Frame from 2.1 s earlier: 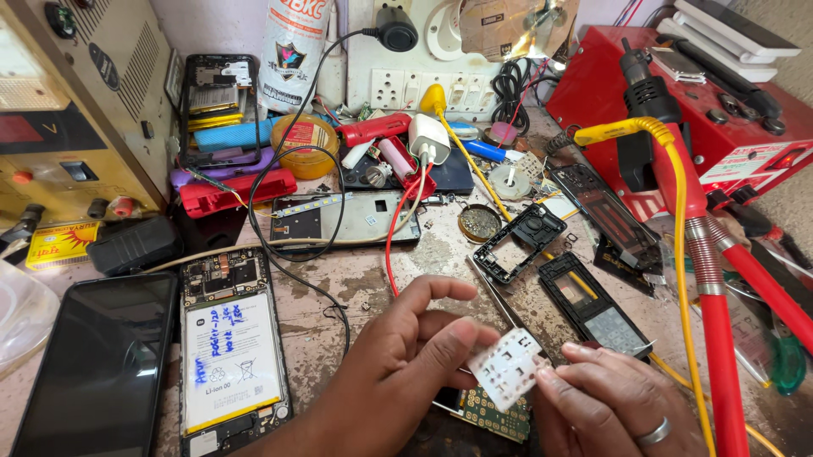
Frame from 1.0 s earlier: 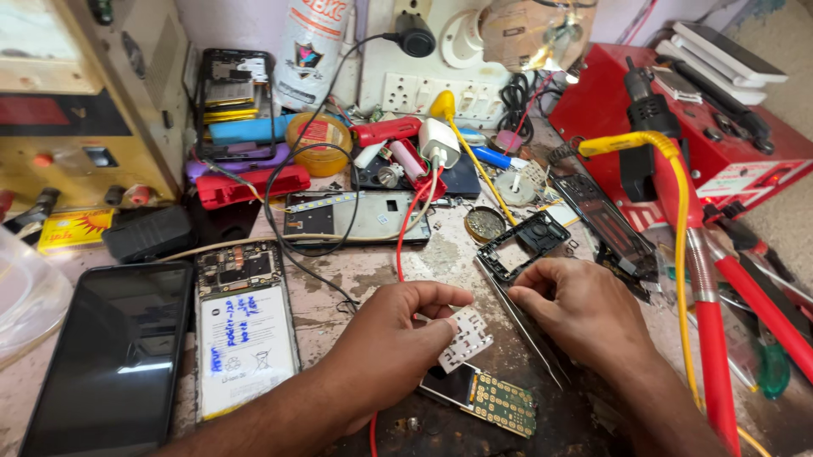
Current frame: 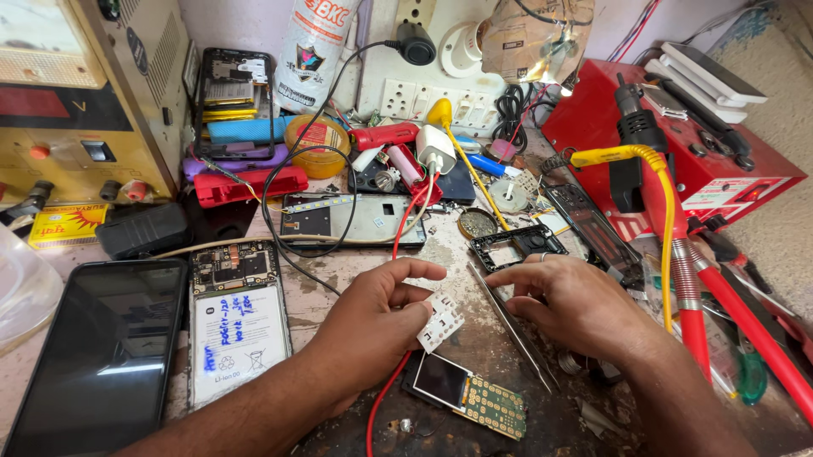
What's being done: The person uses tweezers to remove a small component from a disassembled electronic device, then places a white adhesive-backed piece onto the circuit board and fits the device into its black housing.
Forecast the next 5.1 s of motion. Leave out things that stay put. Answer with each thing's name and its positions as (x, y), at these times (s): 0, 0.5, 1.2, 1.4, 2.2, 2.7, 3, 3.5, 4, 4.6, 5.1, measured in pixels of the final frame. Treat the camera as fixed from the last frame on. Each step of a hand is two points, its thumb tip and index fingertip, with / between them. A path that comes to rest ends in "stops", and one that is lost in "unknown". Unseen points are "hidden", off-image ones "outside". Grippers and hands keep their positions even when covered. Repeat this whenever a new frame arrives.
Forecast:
white keypad dome sticker sheet: (438, 322) (439, 323) (444, 323) (441, 322) (458, 301) (469, 285) (475, 275) (484, 260) (437, 260) (455, 262) (462, 273)
left hand: (429, 313)/(445, 278) (430, 315)/(452, 293) (433, 314)/(447, 281) (432, 313)/(445, 280) (484, 309)/(505, 295) (635, 349)/(655, 311) (628, 350)/(641, 302) (509, 270)/(516, 247) (444, 270)/(453, 255) (449, 267)/(458, 236) (461, 272)/(471, 250)
right hand: (504, 309)/(488, 278) (510, 302)/(498, 292) (514, 292)/(504, 271) (532, 259)/(528, 251) (543, 265)/(527, 255) (542, 263)/(531, 253) (541, 260)/(533, 251) (532, 261)/(524, 243) (524, 231)/(529, 216) (494, 261)/(496, 242) (484, 260)/(490, 234)

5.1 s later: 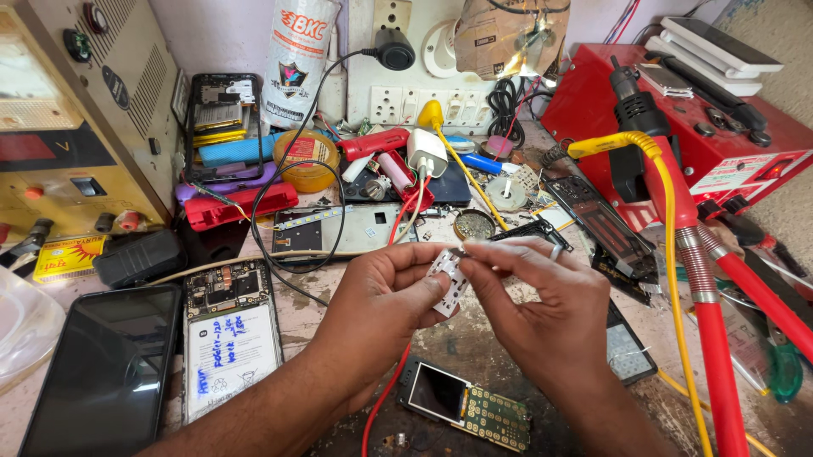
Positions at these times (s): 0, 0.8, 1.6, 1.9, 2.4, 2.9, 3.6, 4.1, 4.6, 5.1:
white keypad dome sticker sheet: (448, 281) (449, 292) (452, 290) (452, 290) (453, 289) (454, 288) (452, 290) (442, 274) (447, 277) (435, 268)
left hand: (447, 279)/(459, 255) (450, 271)/(469, 269) (453, 270)/(473, 268) (453, 271)/(474, 269) (454, 272)/(474, 268) (457, 271)/(477, 268) (453, 270)/(474, 270) (436, 260)/(453, 243) (443, 266)/(457, 245) (422, 254)/(448, 240)
right hand: (468, 266)/(473, 240) (467, 266)/(475, 257) (470, 267)/(478, 261) (472, 266)/(477, 261) (475, 266)/(481, 260) stops

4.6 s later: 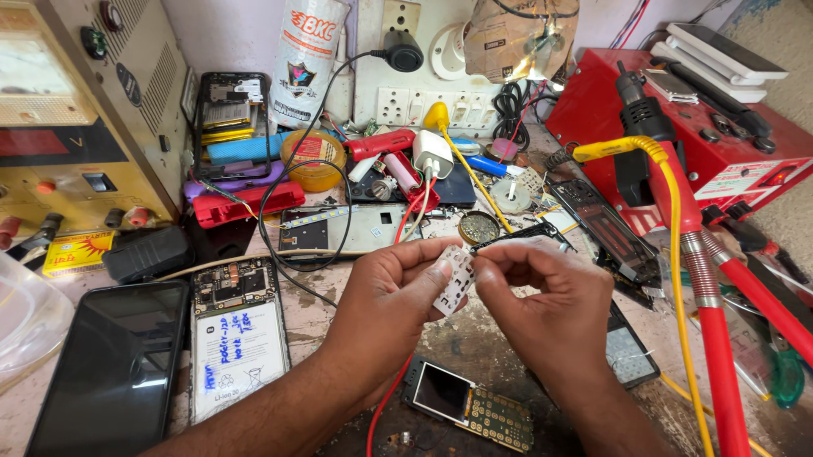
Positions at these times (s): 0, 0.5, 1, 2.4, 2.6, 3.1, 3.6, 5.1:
white keypad dome sticker sheet: (455, 279) (444, 270) (446, 272) (449, 278) (450, 278) (452, 290) (449, 294) (450, 263)
left hand: (452, 268)/(465, 248) (431, 256)/(456, 243) (436, 255)/(461, 239) (446, 265)/(468, 246) (449, 264)/(470, 247) (451, 268)/(461, 269) (453, 270)/(469, 273) (448, 269)/(442, 236)
right hand: (483, 267)/(486, 260) (486, 272)/(489, 258) (483, 268)/(486, 258) (472, 271)/(478, 260) (471, 273)/(477, 261) (473, 272)/(477, 260) (466, 270)/(471, 257) (477, 268)/(483, 259)

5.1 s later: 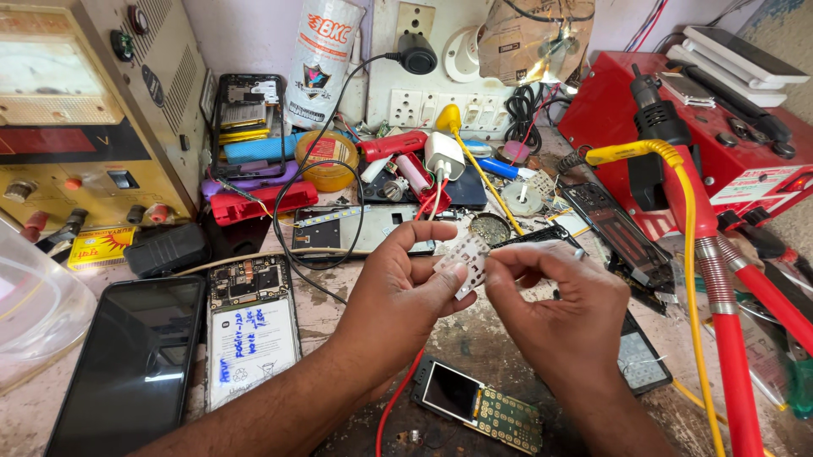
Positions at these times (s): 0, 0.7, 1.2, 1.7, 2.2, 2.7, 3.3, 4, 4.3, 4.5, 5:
white keypad dome sticker sheet: (464, 263) (461, 252) (460, 257) (473, 278) (474, 278) (478, 272) (503, 250) (481, 246) (500, 242) (513, 239) (537, 337)
phone circuit board with small screen: (479, 404) (479, 404) (479, 404) (479, 404) (479, 404) (479, 404) (479, 404) (479, 404) (479, 404) (479, 404) (481, 378)
left hand: (462, 268)/(456, 235) (453, 260)/(452, 232) (453, 260)/(455, 238) (471, 278)/(483, 265) (471, 272)/(487, 261) (455, 269)/(454, 261) (469, 272)/(472, 248) (448, 252)/(459, 240) (451, 257)/(460, 242) (479, 339)/(475, 293) (471, 409)/(494, 316)
right hand: (491, 268)/(497, 259) (499, 269)/(504, 258) (493, 274)/(499, 262) (495, 271)/(497, 260) (495, 269)/(501, 255) (494, 282)/(503, 280) (530, 247)/(525, 225) (538, 247)/(502, 240) (536, 238)/(520, 243) (543, 240)/(535, 234) (568, 352)/(562, 323)

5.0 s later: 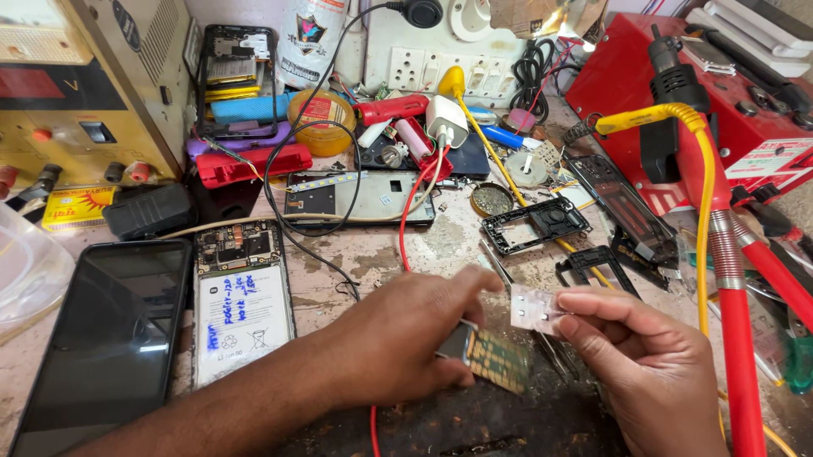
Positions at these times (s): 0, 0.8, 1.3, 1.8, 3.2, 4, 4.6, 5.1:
white keypad dome sticker sheet: (536, 310) (587, 313) (586, 336) (513, 353) (499, 348) stops
phone circuit board with small screen: (476, 350) (472, 333) (472, 334) (472, 332) (468, 340) (472, 333) (474, 330) (475, 326)
left hand: (465, 382)/(493, 287) (459, 361)/(482, 264) (459, 362)/(487, 258) (458, 363)/(487, 257) (456, 368)/(482, 336) (456, 365)/(478, 342) (454, 364)/(475, 347) (454, 365)/(477, 351)
right hand: (568, 325)/(563, 295) (623, 325)/(630, 309) (633, 348)/(633, 325) (549, 360)/(548, 337) (532, 352)/(530, 334) stops

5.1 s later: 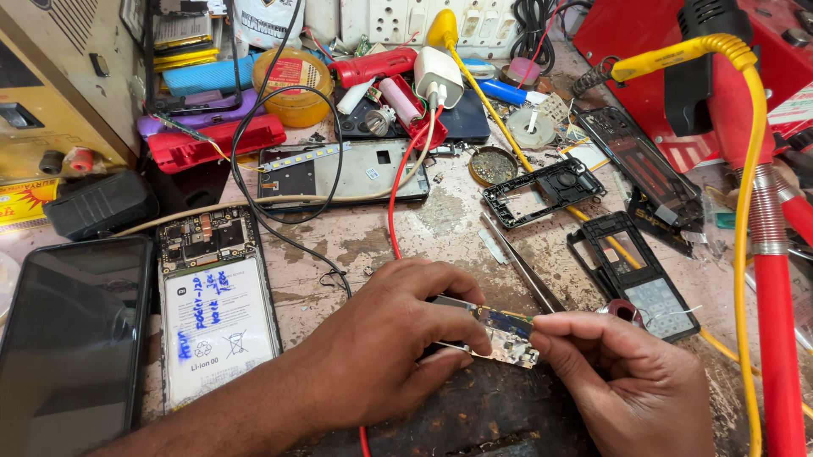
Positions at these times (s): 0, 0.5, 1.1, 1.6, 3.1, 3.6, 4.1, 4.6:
white keypad dome sticker sheet: (509, 340) (509, 340) (507, 339) (503, 339) (501, 340) (503, 342) (534, 327) (532, 315)
phone circuit board with small screen: (479, 322) (478, 323) (477, 322) (475, 322) (479, 328) (481, 329) (491, 318) (489, 309)
left hand: (457, 366)/(482, 350) (457, 367)/(481, 354) (454, 367)/(477, 356) (453, 366)/(476, 360) (464, 373)/(481, 366) (463, 376)/(486, 367) (470, 368)/(503, 355) (465, 363)/(500, 345)
right hand: (543, 343)/(542, 323) (542, 342)/(542, 323) (542, 341)/(541, 322) (539, 342)/(538, 322) (535, 344)/(536, 325) (534, 346)/(557, 290) (594, 333)/(586, 291) (565, 366)/(589, 287)

